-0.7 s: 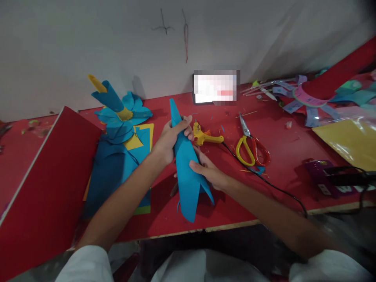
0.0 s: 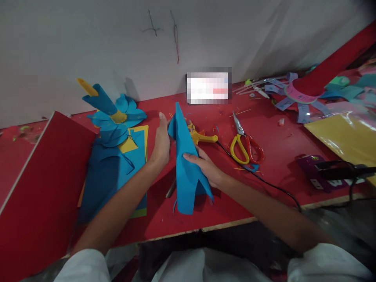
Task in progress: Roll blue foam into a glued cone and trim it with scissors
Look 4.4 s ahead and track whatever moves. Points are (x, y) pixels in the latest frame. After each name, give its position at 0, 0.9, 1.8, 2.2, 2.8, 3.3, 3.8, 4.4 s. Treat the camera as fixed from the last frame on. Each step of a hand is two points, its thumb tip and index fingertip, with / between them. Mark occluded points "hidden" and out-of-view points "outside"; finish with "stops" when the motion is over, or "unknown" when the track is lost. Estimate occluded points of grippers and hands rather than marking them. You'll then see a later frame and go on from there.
blue foam cone: (186, 161) (185, 163) (170, 168) (171, 169) (171, 169) (173, 171) stops
right hand: (182, 154)/(181, 145) (182, 155)/(180, 146) (205, 143)/(198, 131) (208, 140)/(201, 130) (196, 142)/(194, 140) (193, 145)/(191, 145) stops

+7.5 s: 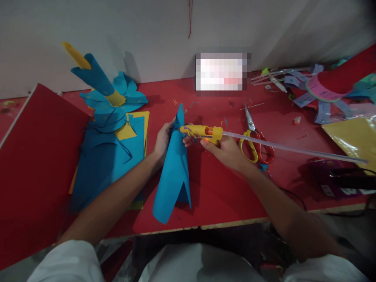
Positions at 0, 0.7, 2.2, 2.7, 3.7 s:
yellow hot glue gun: (206, 132) (209, 129) (208, 130) (217, 124) (203, 130)
right hand: (199, 140)/(194, 138) (200, 139)/(199, 139) (201, 138)/(202, 140) (208, 130)/(208, 132) (214, 134)/(203, 129)

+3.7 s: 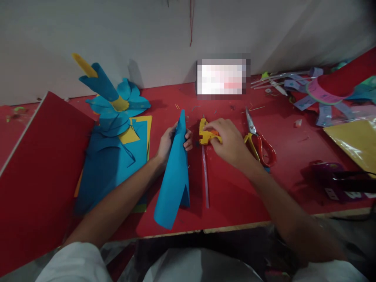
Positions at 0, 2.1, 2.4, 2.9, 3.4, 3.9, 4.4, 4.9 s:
left hand: (179, 123)/(187, 129) (177, 123)/(182, 124) (177, 121)/(185, 121) (177, 120)/(187, 120) (177, 121)/(187, 123) (177, 120)/(188, 126) unknown
right hand: (216, 138)/(205, 133) (185, 134)/(185, 137) (185, 134)/(186, 138) (186, 135)/(185, 139) (186, 135)/(186, 138) (188, 137)/(189, 139) (187, 147)/(191, 150) (188, 181)/(177, 136)

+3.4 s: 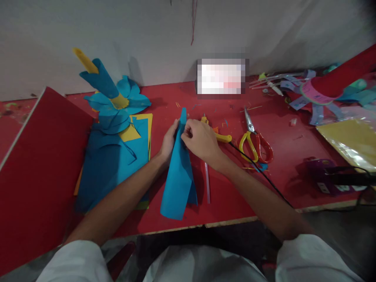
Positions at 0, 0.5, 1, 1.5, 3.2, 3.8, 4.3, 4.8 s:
blue foam cone: (179, 164) (180, 165) (180, 163) (180, 161) (180, 148) (181, 150) stops
yellow hot glue gun: (211, 130) (211, 130) (211, 130) (211, 130) (207, 131) (211, 127) (216, 122) (217, 122)
right hand: (187, 133)/(187, 136) (189, 134)/(191, 136) (189, 144)/(192, 147) (190, 177)/(179, 133) (217, 140)/(211, 130) unknown

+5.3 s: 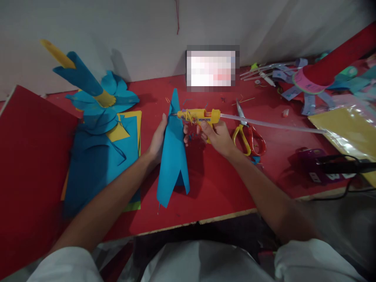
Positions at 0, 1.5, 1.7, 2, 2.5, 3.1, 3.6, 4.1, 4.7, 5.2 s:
blue foam cone: (173, 149) (175, 154) (175, 155) (176, 155) (176, 154) (178, 156) (177, 146) (183, 153) (185, 157) (190, 155)
yellow hot glue gun: (203, 116) (200, 124) stops
left hand: (165, 110)/(186, 130) (175, 112)/(191, 131) (177, 115)/(191, 128) (178, 116)/(191, 126) (179, 117)/(190, 127) (182, 118)/(190, 133) (164, 106)/(179, 115) (166, 108)/(186, 114) (171, 112)/(177, 114) (174, 113)/(183, 116)
right hand: (202, 120)/(199, 135) (196, 132)/(179, 120) (192, 135)/(176, 119) (191, 135)/(176, 119) (186, 140)/(177, 123) (188, 126)/(192, 129) (181, 132)/(182, 131) (177, 138)/(174, 129) (178, 140)/(175, 129) (185, 128)/(177, 130)

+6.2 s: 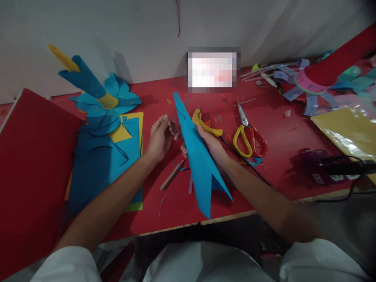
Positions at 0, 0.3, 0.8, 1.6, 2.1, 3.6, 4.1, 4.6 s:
left hand: (170, 111)/(170, 126) (175, 119)/(174, 122) (179, 124)/(182, 121) (177, 123)/(179, 114) (178, 123)/(181, 114) (176, 121)/(179, 119) (178, 125)/(184, 112) (177, 121)/(171, 133)
right hand: (194, 125)/(182, 127) (188, 133)/(188, 118) (187, 135)/(192, 114) (188, 135)/(190, 112) (189, 135)/(190, 112) stops

